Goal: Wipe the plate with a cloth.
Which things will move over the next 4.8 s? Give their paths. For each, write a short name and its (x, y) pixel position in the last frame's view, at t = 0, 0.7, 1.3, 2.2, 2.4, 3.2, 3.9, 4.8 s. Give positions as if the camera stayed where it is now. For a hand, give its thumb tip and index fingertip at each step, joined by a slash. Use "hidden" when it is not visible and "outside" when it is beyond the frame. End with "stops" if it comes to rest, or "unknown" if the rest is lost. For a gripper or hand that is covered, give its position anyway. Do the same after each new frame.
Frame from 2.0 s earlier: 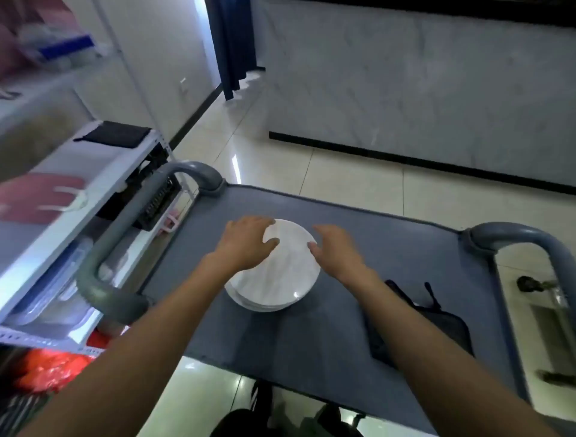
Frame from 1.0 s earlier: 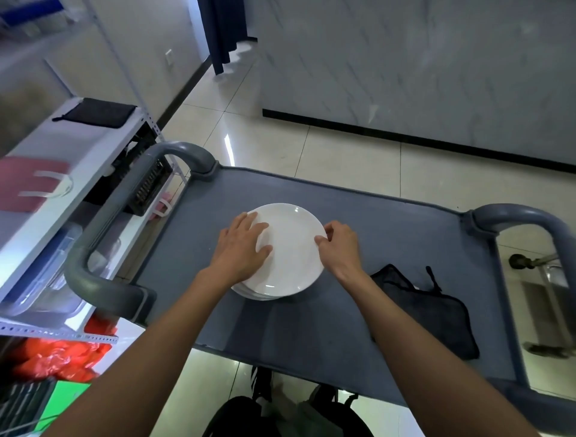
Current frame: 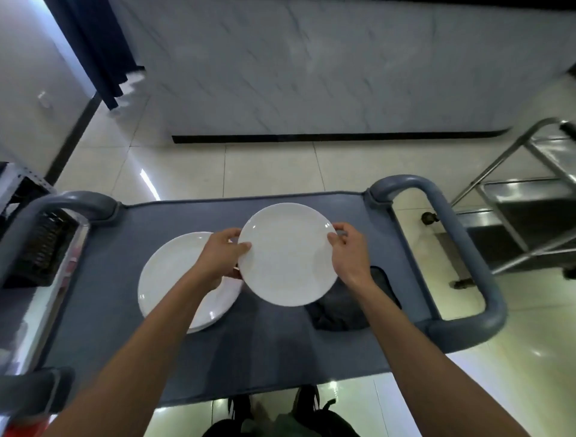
white round plate: (288, 254) (302, 242) (303, 244) (323, 242) (328, 242) (346, 256) (333, 226) (342, 252)
dark gray and yellow cloth: (351, 302) (351, 302) (354, 294) (355, 225) (333, 227) (348, 212) (356, 248) (341, 212)
left hand: (248, 242)/(250, 234) (268, 248)/(269, 238) (267, 251)/(270, 240) (288, 249)/(293, 238) (293, 250)/(298, 238) (308, 264)/(310, 244) (304, 245)/(302, 231) (303, 259)/(305, 240)
right hand: (333, 233)/(329, 229) (333, 293)/(344, 270) (332, 309)/(337, 284) (357, 240)/(360, 215) (327, 247)/(327, 220) (329, 228)/(318, 200) (327, 269)/(318, 241) (317, 234)/(304, 204)

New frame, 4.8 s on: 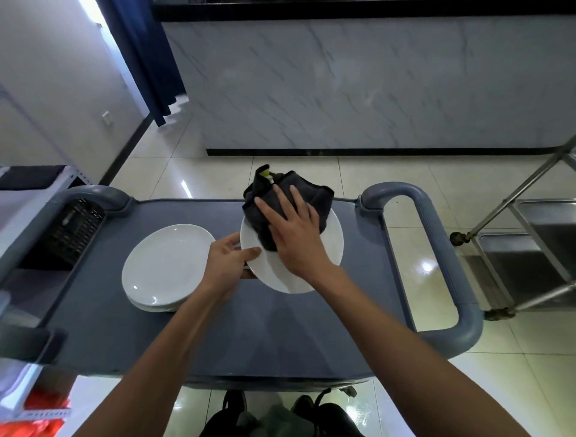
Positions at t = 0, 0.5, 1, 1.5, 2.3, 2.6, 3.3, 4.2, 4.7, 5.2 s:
white round plate: (292, 244) (285, 238) (274, 215) (271, 206) (300, 261) (288, 253) (277, 231) (276, 234) (281, 227) (280, 228)
dark gray and yellow cloth: (285, 204) (290, 195) (310, 206) (293, 236) (299, 207) (298, 207) (313, 224) (318, 222) (329, 237) (313, 239)
left hand: (258, 250)/(262, 231) (253, 250)/(253, 230) (249, 238)/(246, 220) (244, 234)/(244, 217) (265, 258)/(269, 239) (255, 256)/(257, 235) (243, 239)/(242, 221) (246, 239)/(264, 254) (242, 236)/(252, 229) (250, 228)/(253, 218)
right hand: (274, 227)/(261, 197) (282, 209)/(268, 181) (306, 221)/(313, 194) (277, 255)/(274, 227) (292, 216)/(284, 191) (309, 214)/(311, 187) (316, 226)/(325, 210) (333, 239)/(326, 214) (351, 244)/(334, 216) (324, 232)/(317, 210)

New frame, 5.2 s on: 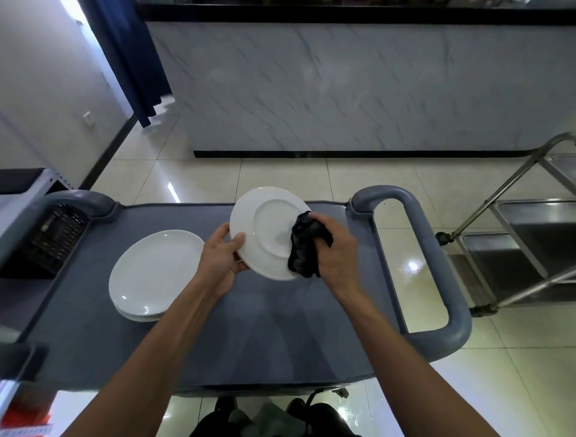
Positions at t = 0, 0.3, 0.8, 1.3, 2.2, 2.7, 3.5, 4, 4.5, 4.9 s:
white round plate: (274, 233) (271, 236) (276, 234) (285, 251) (272, 243) (266, 226) (275, 234) (275, 239) (288, 223) (295, 235)
dark gray and yellow cloth: (307, 244) (300, 243) (294, 247) (282, 221) (298, 216) (278, 237) (290, 215) (287, 238) (321, 246) (334, 252)
left hand: (244, 234)/(246, 224) (239, 236)/(243, 226) (247, 234)/(253, 222) (258, 242)/(262, 231) (234, 243)/(240, 234) (238, 233)/(239, 223) (241, 238)/(243, 226) (245, 233)/(249, 222) (267, 223)/(273, 216) (269, 251)/(280, 241)
right hand: (318, 237)/(310, 215) (308, 244)/(307, 225) (298, 261)/(291, 237) (285, 221)/(277, 196) (313, 219)/(313, 197) (278, 258)/(282, 228) (307, 224)/(318, 185) (316, 245)/(302, 218) (340, 251)/(334, 228) (353, 258)/(348, 236)

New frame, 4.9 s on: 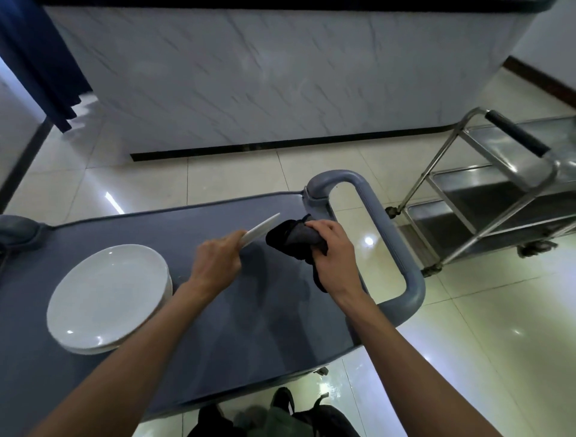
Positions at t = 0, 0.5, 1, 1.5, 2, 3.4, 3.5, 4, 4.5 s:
white round plate: (256, 231) (248, 249) (243, 258) (243, 261) stops
white round plate: (108, 296) (108, 296) (108, 296) (108, 296) (108, 296) (103, 294) (103, 292) (102, 296) (116, 276)
dark gray and yellow cloth: (297, 241) (299, 247) (290, 252) (284, 257) (225, 250) (101, 282) (100, 280) (108, 286) (125, 269)
left hand: (231, 252)/(242, 239) (238, 285)/(255, 265) (238, 309)/(251, 290) (235, 315)/(248, 296) (182, 294)/(186, 279) (63, 304)/(52, 298) (64, 300)/(52, 295) (58, 301)/(71, 294) (78, 287)/(83, 267)
right hand: (316, 245)/(309, 224) (314, 251)/(311, 232) (305, 259)/(301, 238) (298, 266)/(293, 245) (241, 254)/(233, 233) (88, 302)/(91, 276) (89, 300)/(95, 268) (98, 301)/(110, 266) (115, 288)/(115, 258)

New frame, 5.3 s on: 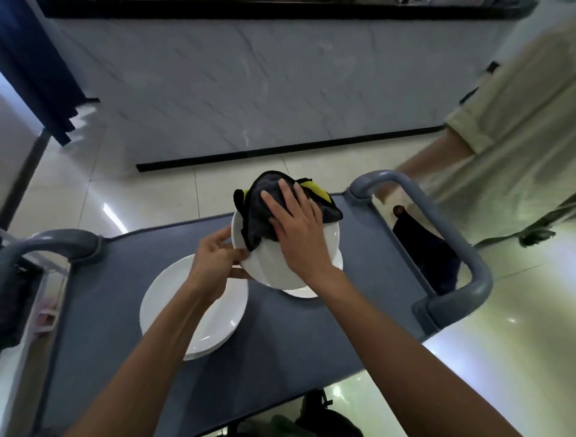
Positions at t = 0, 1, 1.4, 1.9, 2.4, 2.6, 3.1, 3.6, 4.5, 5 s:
white round plate: (285, 238) (286, 196) (298, 198) (326, 204) (334, 210) (330, 207) (311, 204) (304, 198) (323, 204) (320, 199)
dark gray and yellow cloth: (281, 207) (299, 217) (320, 204) (326, 175) (315, 181) (317, 171) (331, 180) (320, 225) (336, 172) (330, 175)
left hand: (248, 252)/(253, 226) (259, 221)/(261, 204) (272, 223)/(267, 204) (295, 226)/(293, 202) (299, 229)/(303, 204) (297, 228)/(297, 203) (283, 229)/(276, 205) (275, 221)/(271, 201) (289, 222)/(287, 198) (283, 210)/(293, 182)
right hand: (276, 217)/(268, 192) (298, 236)/(289, 214) (327, 213)/(318, 193) (328, 182)/(317, 162) (310, 191)/(298, 168) (314, 175)/(302, 153) (330, 187)/(324, 170) (318, 241)/(306, 223) (336, 174)/(329, 154) (337, 178)/(341, 145)

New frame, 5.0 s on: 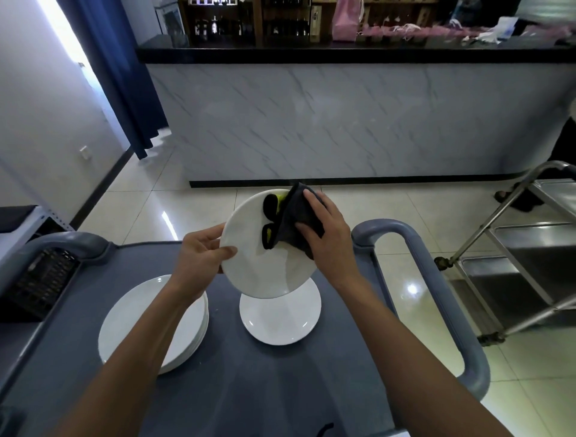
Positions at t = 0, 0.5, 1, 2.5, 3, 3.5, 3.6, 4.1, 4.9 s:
white round plate: (272, 243) (273, 248) (272, 246) (259, 245) (258, 248) (260, 252) (266, 254) (282, 259) (281, 252)
dark gray and yellow cloth: (294, 220) (299, 226) (302, 231) (307, 270) (280, 259) (275, 277) (280, 278) (288, 249) (296, 234)
left hand: (236, 249)/(242, 223) (237, 249)/(244, 225) (235, 244)/(241, 223) (214, 244)/(226, 241) (224, 247)/(227, 234) (229, 252)/(232, 239) (235, 253)/(238, 239) (259, 260)/(260, 244) (250, 253)/(254, 237)
right hand: (302, 223)/(309, 191) (304, 232)/(313, 200) (310, 231)/(313, 204) (325, 270)/(305, 246) (299, 259)/(292, 223) (273, 291)/(275, 254) (278, 286)/(277, 255) (297, 236)/(296, 211) (298, 240)/(302, 213)

